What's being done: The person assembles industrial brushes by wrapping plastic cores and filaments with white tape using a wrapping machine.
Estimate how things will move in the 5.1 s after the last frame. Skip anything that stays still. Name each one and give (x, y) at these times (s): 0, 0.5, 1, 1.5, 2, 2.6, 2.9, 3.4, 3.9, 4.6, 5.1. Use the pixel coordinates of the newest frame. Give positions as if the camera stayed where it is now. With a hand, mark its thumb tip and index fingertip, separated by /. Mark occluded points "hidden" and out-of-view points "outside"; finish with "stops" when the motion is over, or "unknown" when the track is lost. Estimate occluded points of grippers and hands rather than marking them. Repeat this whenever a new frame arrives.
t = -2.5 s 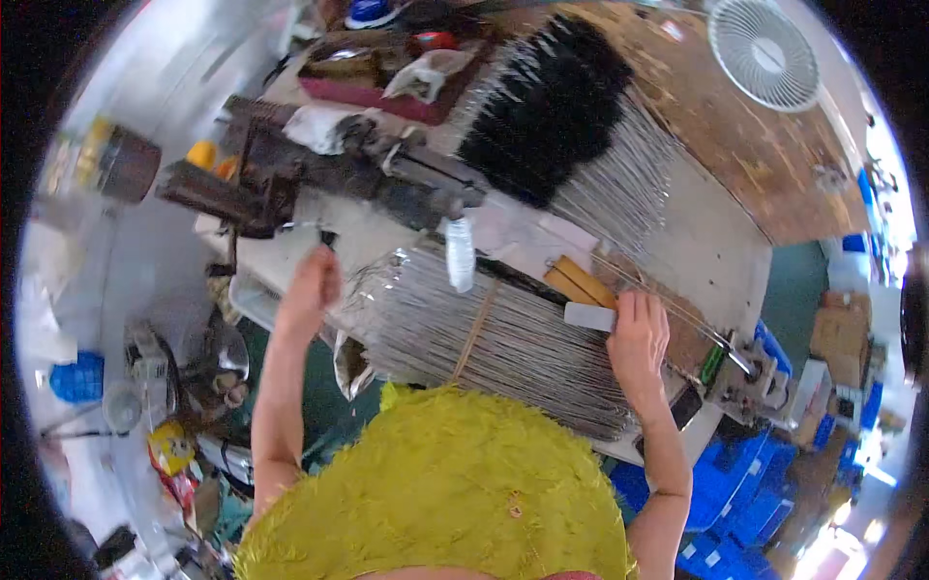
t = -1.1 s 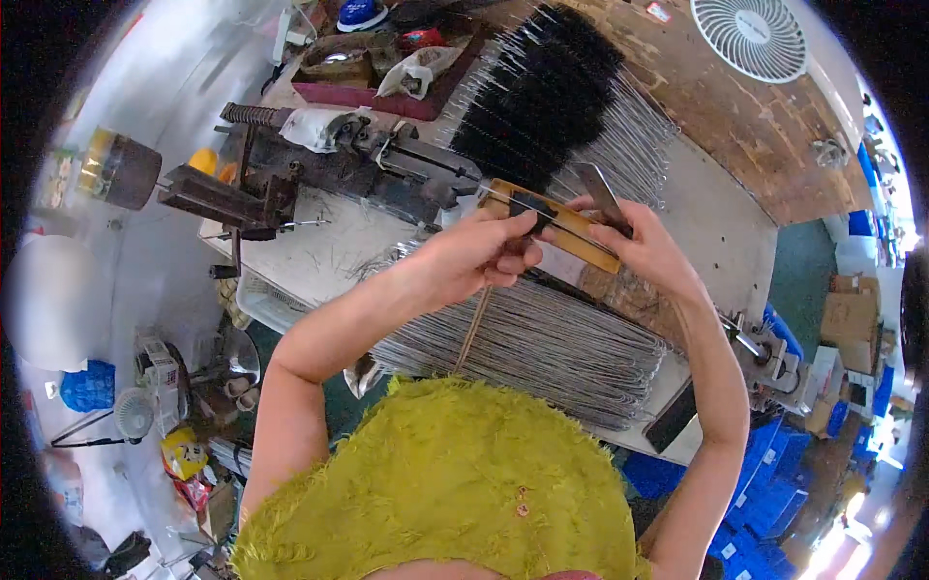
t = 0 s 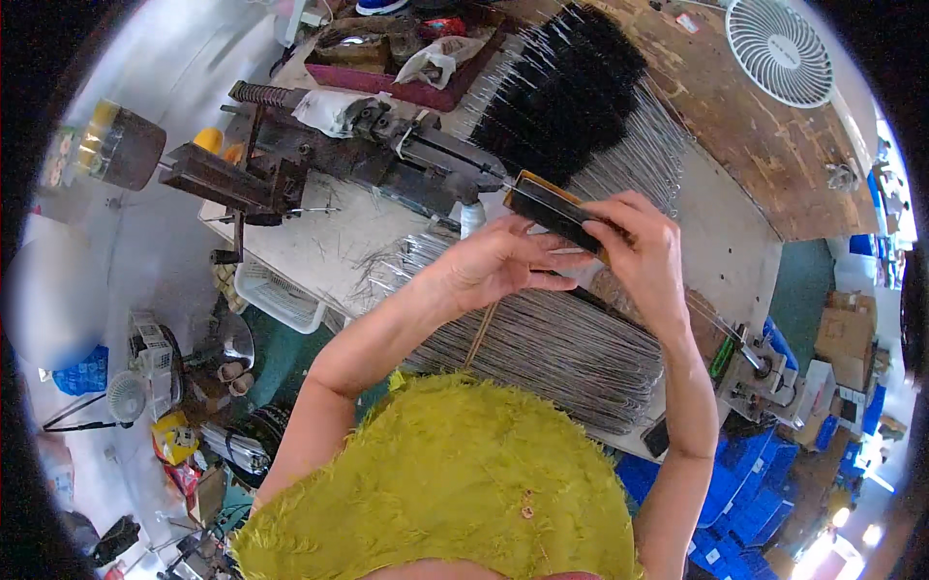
flat steel blade: (559, 203) (595, 226) (558, 198) (593, 216) (624, 243) (663, 273) (647, 358) (648, 354) (636, 346) (636, 348) (755, 420)
yellow wooden bristle tray: (559, 212) (577, 222) (566, 215) (575, 221) (575, 218) (584, 251) (605, 268) stops
white-taped clamp lever: (472, 219) (472, 219) (472, 219) (472, 219) (472, 219) (472, 219) (472, 219) (472, 219) (517, 267) (454, 205) (429, 221)
black crank handle: (225, 257) (225, 257) (225, 257) (225, 257) (225, 257) (225, 257) (225, 257) (199, 259) (225, 261) stops
black bristle bunch: (553, 216) (571, 226) (562, 221) (572, 225) (569, 220) hidden hidden hidden hidden hidden hidden
left hand: (554, 259)/(576, 215) (552, 253)/(577, 214) (552, 256)/(577, 218) (550, 207)/(584, 217) (551, 198)/(572, 214) (567, 206)/(588, 238) (554, 269)/(574, 276) (211, 245)/(208, 258) (529, 245)/(515, 263) (436, 196)/(443, 181) (468, 239)/(425, 187)
right hand: (599, 227)/(593, 207) (634, 247)/(629, 228) (601, 223)/(596, 200) (632, 239)/(628, 221) (636, 323)/(641, 253) (660, 336)/(681, 281) (652, 375)/(663, 365) (641, 372)/(649, 368) (630, 362)/(644, 360) (634, 366)/(647, 361) (747, 398)/(729, 389)

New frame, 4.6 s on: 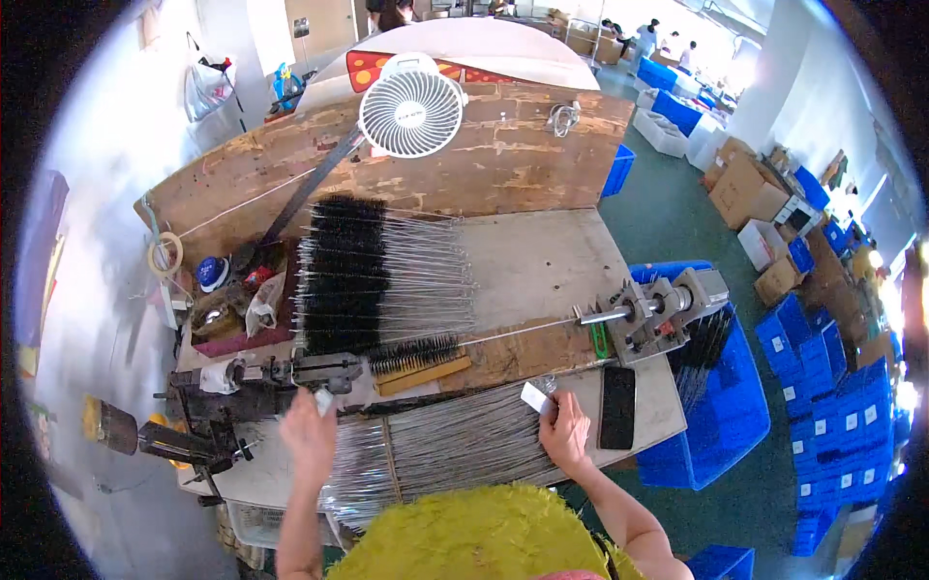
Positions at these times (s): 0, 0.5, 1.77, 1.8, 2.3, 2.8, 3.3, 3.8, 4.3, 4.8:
flat steel blade: (537, 399) (673, 346) (472, 397) (477, 397) (383, 483) (351, 417) (371, 381) (376, 435) (465, 425) (480, 389)
white-taped clamp lever: (324, 400) (313, 419) (313, 419) (313, 419) (313, 419) (313, 419) (284, 412) (338, 400) (332, 406) (332, 406)
black bristle bunch: hidden hidden hidden hidden hidden hidden (239, 449) (239, 449) (238, 450) (314, 422)
wire-stem brush: hidden (561, 375) (468, 325) (468, 327) (483, 330) (460, 351) (428, 359) (436, 365) (429, 367) (461, 354)
left hand: (313, 401)/(306, 389) (344, 416)/(300, 399) (440, 333)/(444, 326) (438, 338)/(443, 332) (445, 333)/(449, 325) (302, 397)/(304, 390) (291, 419)/(323, 422) (364, 386)/(370, 381) (251, 449)/(268, 451) (350, 430)/(350, 458)
right hand: (548, 411)/(554, 399) (647, 342)/(629, 353) (484, 366)/(469, 354) (490, 372)/(474, 359) (365, 441)/(351, 426) (371, 387)/(352, 375) (381, 372)/(356, 359) (376, 388)/(349, 377) (466, 401)/(437, 390) (509, 370)/(502, 360)

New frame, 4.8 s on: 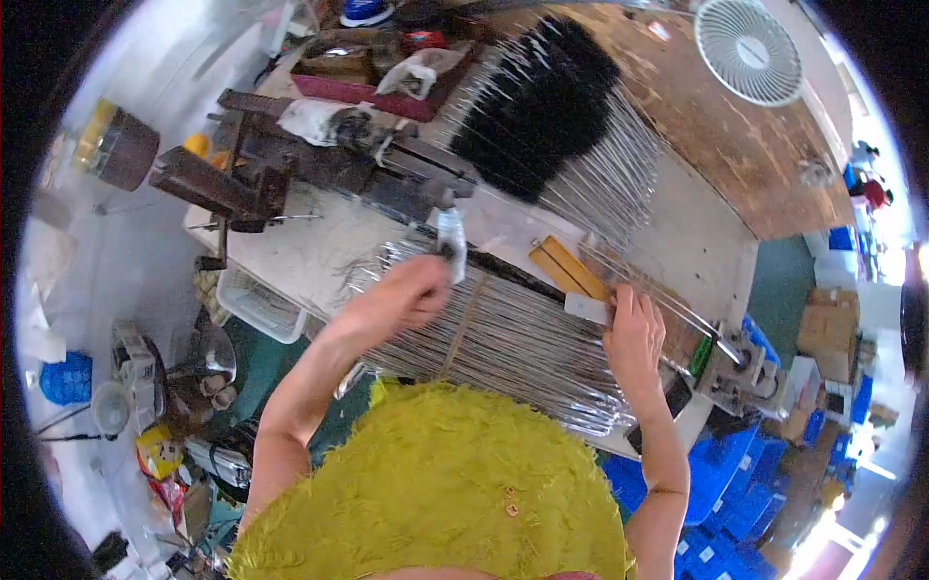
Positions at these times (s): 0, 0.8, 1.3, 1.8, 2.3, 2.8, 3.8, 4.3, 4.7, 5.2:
flat steel blade: (586, 307) (643, 234) (623, 217) (505, 220) (570, 227) (574, 226) (556, 203) (619, 227) (594, 250) (637, 291)
yellow wooden bristle tray: (569, 271) (588, 210) (560, 239) (531, 205) (547, 224) (551, 224) (552, 227) (552, 227) (544, 223) (567, 265)
black bristle bunch: (446, 254) (536, 209) (535, 219) (515, 204) (533, 219) (542, 222) (544, 224) (548, 225) (543, 222) hidden
wire-stem brush: (631, 284) (550, 224) stops
left hand: (447, 266)/(426, 297) (544, 218)/(542, 244) (548, 239)/(561, 255) (533, 254)/(551, 222) (538, 254)/(556, 221) (538, 248)/(559, 225) (514, 187)/(559, 206) (524, 197)/(552, 217) (524, 199)/(551, 221) (558, 239)/(573, 256)
right hand: (623, 313)/(626, 300) (635, 233)/(632, 209) (610, 252)/(600, 239) (563, 250)/(549, 228) (616, 248)/(611, 229) (618, 247)/(614, 232) (603, 226)/(598, 210) (633, 276)/(634, 236) (596, 332)/(607, 264) (642, 335)/(655, 303)

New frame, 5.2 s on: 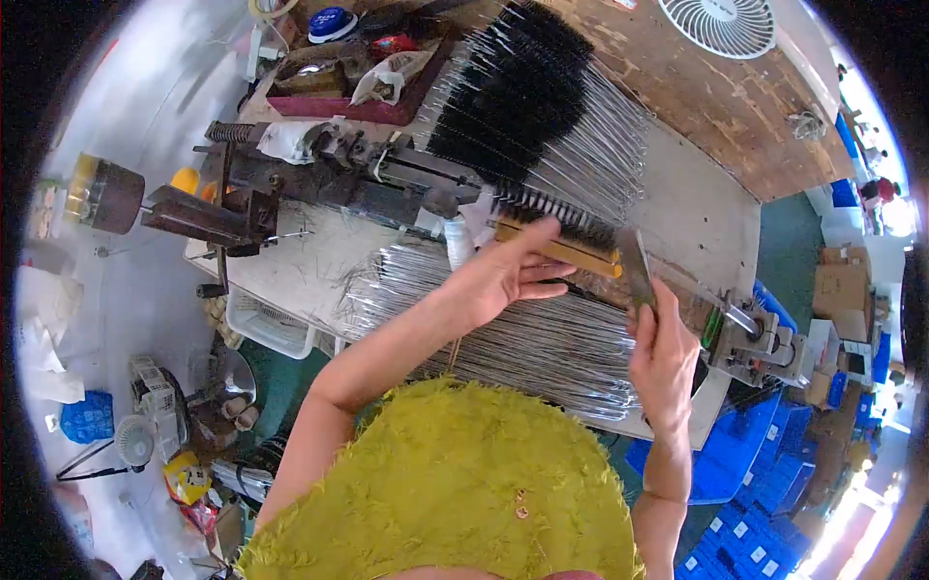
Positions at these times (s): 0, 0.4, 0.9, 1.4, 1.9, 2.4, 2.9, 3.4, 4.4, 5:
flat steel blade: (636, 268) (628, 357) (656, 353) (648, 344) (650, 344) (848, 429) (709, 259) (541, 156) (473, 250) (492, 220)
white-taped clamp lever: (459, 242) (459, 242) (459, 242) (482, 244) (431, 217) (420, 224) (405, 234) hidden hidden (444, 240)
wire-stem brush: (559, 217) (559, 217) (559, 217) (559, 217) (559, 217) (559, 217) (557, 167) (495, 152) hidden hidden
wire-stem brush: hidden hidden hidden hidden hidden (711, 345) (401, 108) (638, 209) (638, 260) (627, 266)
left hand: (547, 225)/(566, 240) (335, 266)/(335, 268) (235, 291)/(240, 288) (561, 284)/(517, 301) (436, 228)/(426, 220) (506, 285)/(457, 176) (353, 245)/(380, 253) (513, 218)/(535, 202) (456, 197)/(462, 195) (439, 203)/(482, 219)
right hand: (646, 313)/(655, 278) (636, 373)/(640, 361) (642, 352)/(643, 355) (644, 344)/(647, 348) (642, 345)/(645, 347) (848, 381)/(841, 369) (622, 225)/(615, 203) (572, 170)/(572, 155) (516, 232)/(499, 196) (524, 217)/(495, 189)

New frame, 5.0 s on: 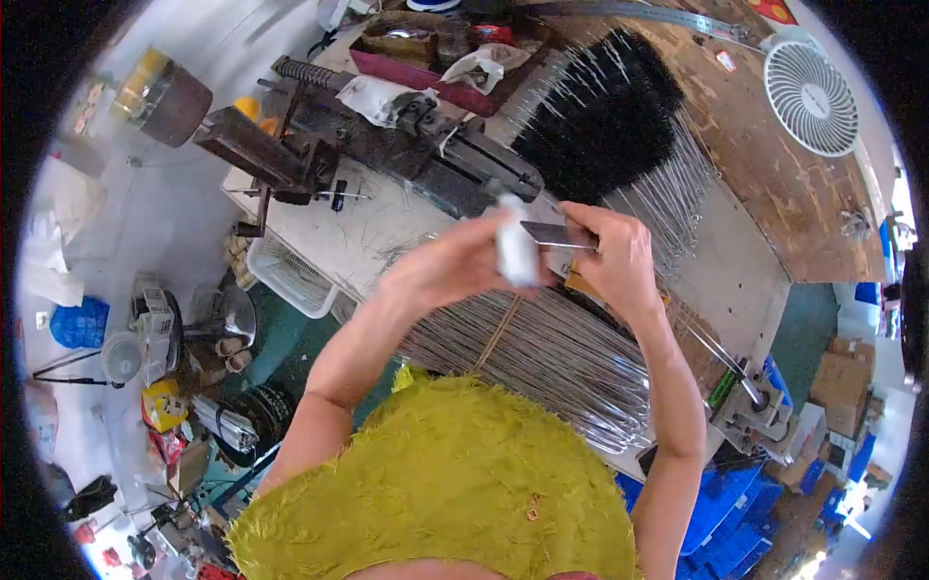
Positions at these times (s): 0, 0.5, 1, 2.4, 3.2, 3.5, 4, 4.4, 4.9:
flat steel blade: (555, 235) (502, 295) (610, 309) (673, 236) (565, 223) (578, 215) (561, 236) (592, 221) (614, 233)
yellow wooden bristle tray: (584, 283) (584, 283) (584, 283) (602, 251) (583, 214) (585, 226) (587, 221) (592, 234) (602, 239)
white-taped clamp lever: (515, 246) (501, 227) stops
black bristle bunch: (338, 194) (338, 194) (338, 192) (587, 229) (576, 213) (581, 228) (583, 220) (588, 238) (601, 243)
wire-stem brush: (675, 316) (669, 306) (667, 292) (607, 248) stops
left hand: (509, 205)/(545, 232) (534, 252)/(537, 240) (348, 196)/(351, 217) (580, 237)/(585, 265) (575, 266)/(599, 230) (579, 270)/(604, 230) (570, 273)/(594, 240) (581, 269)/(606, 238) (574, 200)/(604, 230)
right hand: (585, 240)/(565, 206) (539, 269)/(524, 239) (647, 304)/(648, 275) (646, 268)/(633, 241) (620, 258)/(605, 230) (623, 245)/(615, 222) (612, 266)/(603, 242) (636, 253)/(631, 232) (657, 264)/(654, 243)

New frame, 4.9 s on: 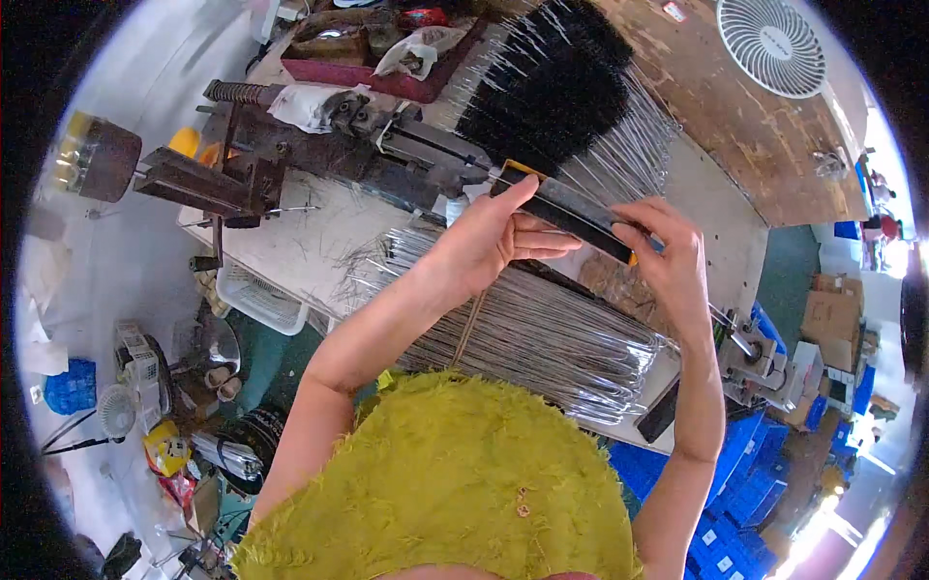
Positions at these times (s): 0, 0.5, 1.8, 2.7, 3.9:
flat steel blade: (578, 204) (576, 206) (623, 319) (623, 350) (659, 365)
yellow wooden bristle tray: (566, 212) (565, 211) (561, 237) stops
left hand: (531, 176)/(567, 202) (531, 175)/(566, 202) (525, 220)/(553, 239) (415, 252)/(407, 227) (487, 225)/(449, 243)
right hand: (627, 230)/(620, 209) (627, 229)/(621, 212) (638, 338)/(651, 313) (621, 359)/(630, 353) (657, 353)/(651, 356)

